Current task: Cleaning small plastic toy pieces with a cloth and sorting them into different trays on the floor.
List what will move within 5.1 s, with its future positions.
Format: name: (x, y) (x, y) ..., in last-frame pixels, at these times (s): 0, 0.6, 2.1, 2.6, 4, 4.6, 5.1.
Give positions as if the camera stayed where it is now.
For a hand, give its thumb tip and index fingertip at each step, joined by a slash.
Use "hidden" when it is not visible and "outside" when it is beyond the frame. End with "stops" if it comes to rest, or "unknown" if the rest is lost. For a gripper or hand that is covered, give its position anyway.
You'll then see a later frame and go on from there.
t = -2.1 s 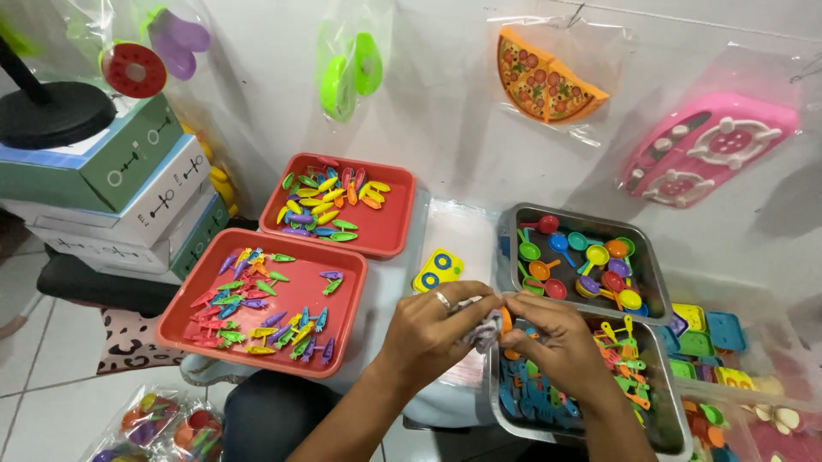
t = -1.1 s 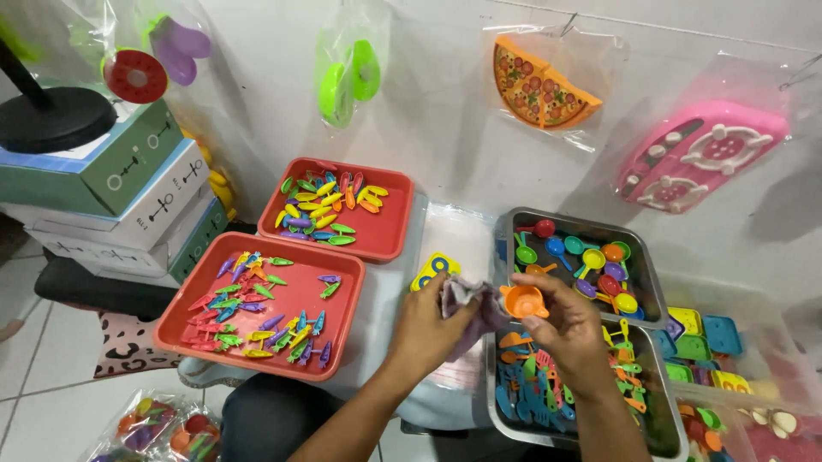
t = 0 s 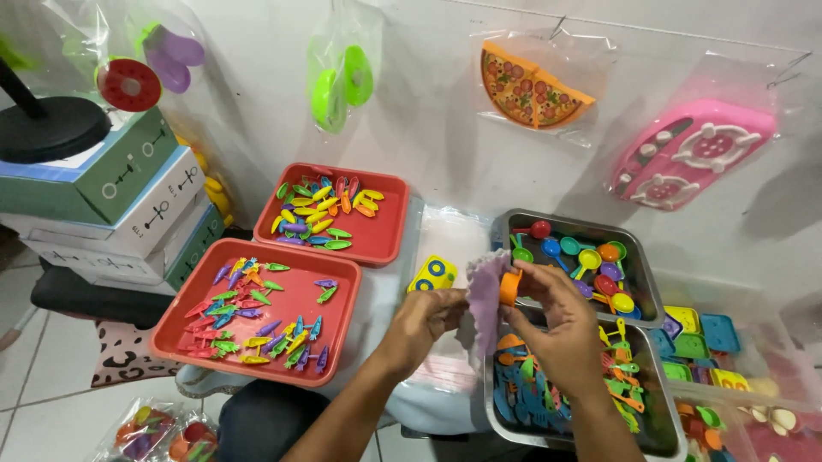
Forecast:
purple and gray cloth: (483, 303) (478, 332) (469, 327) (478, 326) (409, 259) (407, 261) (414, 259)
orange toy cup: (510, 286) hidden hidden (488, 329) (462, 305) stops
left hand: (445, 296)/(473, 304) (462, 299)/(467, 314) (456, 301)/(477, 297) (462, 302)/(466, 294) (393, 248)/(393, 241) (398, 249)/(396, 244) (407, 255)/(412, 247)
right hand: (504, 317)/(512, 266) (480, 343)/(473, 294) (478, 345)/(466, 323) (486, 345)/(484, 311) (484, 305)/(485, 267) (561, 269)/(562, 252) (536, 254)/(538, 251)

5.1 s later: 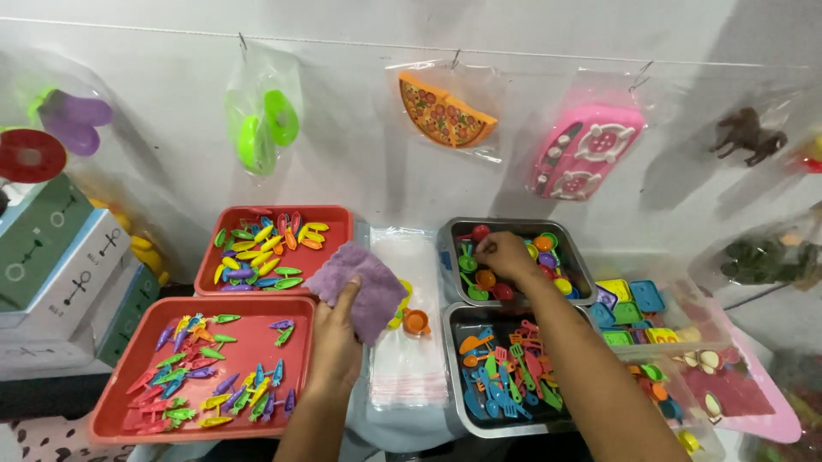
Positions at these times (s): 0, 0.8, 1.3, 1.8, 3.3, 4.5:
purple and gray cloth: (360, 287) (364, 288) (367, 290) (416, 302) (432, 318) (448, 323)
teal toy pan: hidden (467, 260) (469, 242) (423, 284) (419, 309) hidden
left hand: (352, 285)/(356, 275) (359, 281)/(362, 273) (349, 283)/(353, 276) (407, 302)/(423, 304) (411, 319)/(437, 330) (444, 343)/(442, 344)
right hand: (479, 260)/(480, 257) (481, 250)/(471, 242) (479, 239)/(480, 234) (443, 299)/(436, 289) (448, 343)/(440, 316) (465, 333)/(463, 313)

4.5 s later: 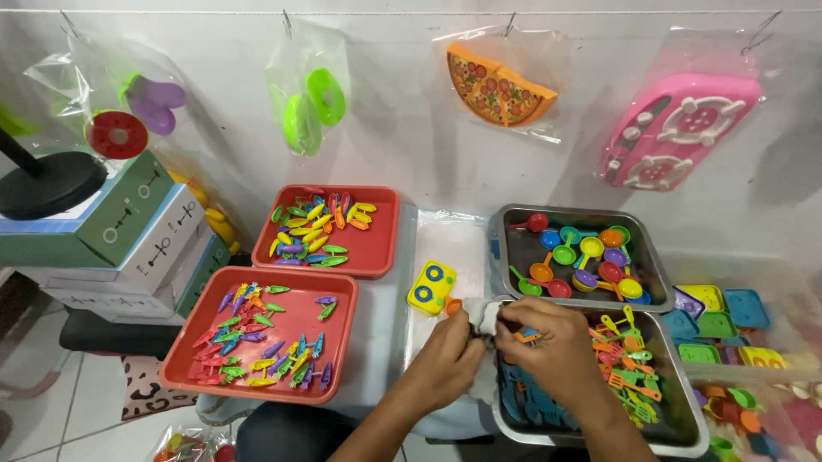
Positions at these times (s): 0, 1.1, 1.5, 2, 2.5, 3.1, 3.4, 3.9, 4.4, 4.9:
purple and gray cloth: (484, 321) (485, 319) (477, 305) (477, 319) (471, 314) (488, 328) (462, 300) (459, 299) (474, 293) (490, 313)
teal toy pan: hidden (593, 279) (513, 300) (486, 306) hidden hidden hidden (461, 294) (476, 292) (478, 312)
left hand: (477, 341)/(476, 342) (473, 315)/(483, 319) (443, 304)/(468, 304) (468, 312)/(468, 319) (463, 313)/(467, 324) (474, 337)/(474, 321) (458, 315)/(442, 319) (451, 302)/(470, 312) (466, 311)/(478, 320) (492, 328)/(488, 341)
right hand: (501, 334)/(501, 313) (597, 280)/(596, 260) (519, 306)/(524, 285) (497, 320)/(494, 302) (489, 327)/(480, 307) (501, 345)/(493, 336) (491, 332)/(485, 315) (483, 326)/(476, 303) (484, 329)/(484, 315) (508, 323)/(508, 317)

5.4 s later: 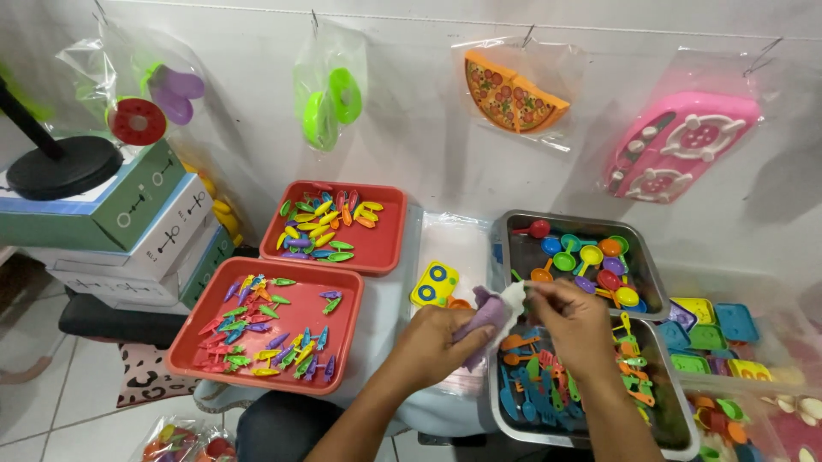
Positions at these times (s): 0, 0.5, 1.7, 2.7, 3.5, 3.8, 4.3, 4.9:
purple and gray cloth: (492, 317) (414, 277) (478, 325) (451, 295) (418, 276) (467, 316) (466, 340) (494, 337)
teal toy pan: (480, 333) (482, 353) (462, 281) stops
yellow toy utensil set: (623, 327) (623, 327) (623, 327) (611, 323) (603, 303) (482, 307) (478, 339) (535, 300)
left hand: (484, 331)/(475, 347) (371, 265)/(410, 257) (465, 329)/(472, 306) (432, 272)/(433, 285) (407, 271)/(411, 267) (467, 311)/(464, 291) (479, 344)/(467, 337) (485, 348)/(494, 336)
right hand: (537, 299)/(535, 287) (489, 349)/(486, 345) (507, 310)/(503, 290) (616, 322)/(629, 308) (632, 306)/(639, 296) (521, 301)/(526, 291) (494, 330)/(491, 314) (516, 315)/(510, 300)

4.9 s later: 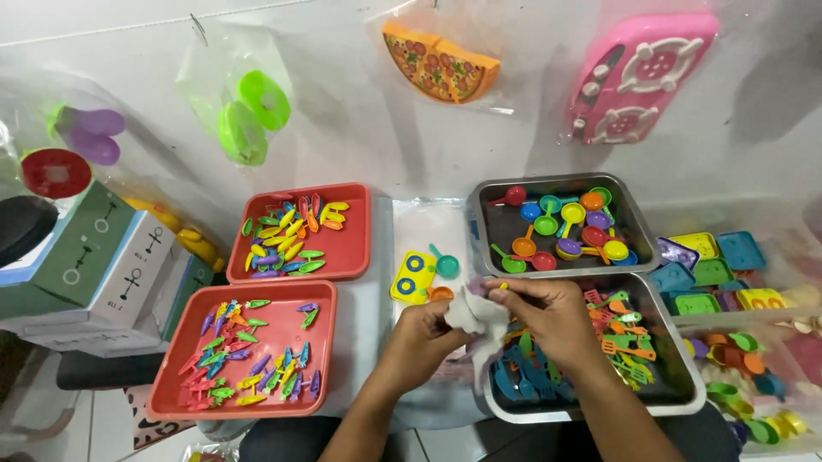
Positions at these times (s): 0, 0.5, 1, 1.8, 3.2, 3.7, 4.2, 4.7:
purple and gray cloth: (478, 325) (471, 327) (474, 334) (471, 338) (471, 334) (454, 321) (481, 317) (447, 308)
yellow toy utensil set: (502, 287) hidden hidden hidden hidden (497, 303) (504, 286) (478, 297)
left hand: (470, 337)/(478, 323) (470, 320)/(463, 332) (470, 334)/(466, 335) (477, 331)/(469, 333) (473, 332)/(458, 338) (460, 314)/(448, 325) (465, 308)/(470, 321) (444, 300)/(443, 311)
right hand: (497, 297)/(490, 282) (500, 297)/(495, 287) (495, 312)/(488, 300) (499, 324)/(492, 314) (497, 311)/(486, 298) (515, 301)/(510, 289) (528, 280)/(529, 268) (494, 308)/(491, 297)

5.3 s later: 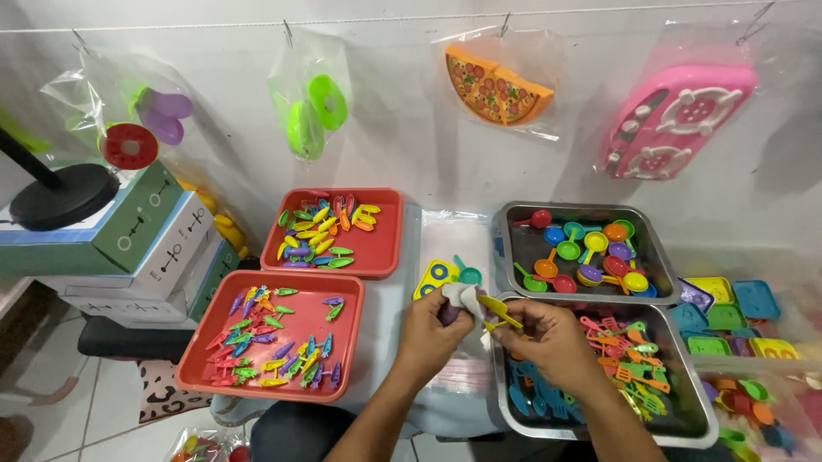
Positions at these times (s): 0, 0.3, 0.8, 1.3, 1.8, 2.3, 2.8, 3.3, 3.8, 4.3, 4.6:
purple and gray cloth: (464, 312) (473, 311) (457, 300) (475, 312) (459, 314) (466, 313) (472, 315) (473, 321) (483, 322) (448, 298) (457, 310)
yellow toy utensil set: (497, 313) (505, 298) (513, 292) (506, 292) (485, 297) (501, 293) (512, 291) (506, 290) (496, 280) (515, 293) (510, 314)
left hand: (467, 315)/(469, 306) (467, 296)/(476, 302) (447, 288)/(458, 299) (470, 306)/(477, 310) (465, 307)/(467, 295) (472, 308)/(475, 296) (479, 306)/(476, 318) (480, 308)/(483, 315) (487, 312)/(487, 322) (441, 288)/(446, 307) (429, 291)/(456, 290)
right hand: (499, 337)/(492, 315) (509, 327)/(512, 296) (528, 317)/(533, 280) (519, 318)/(529, 280) (508, 321)/(497, 309) (497, 330)/(494, 322) (504, 330)/(502, 323) (499, 328)/(498, 321) (509, 321)/(525, 293) (525, 314)/(521, 306) (524, 321)/(519, 312)

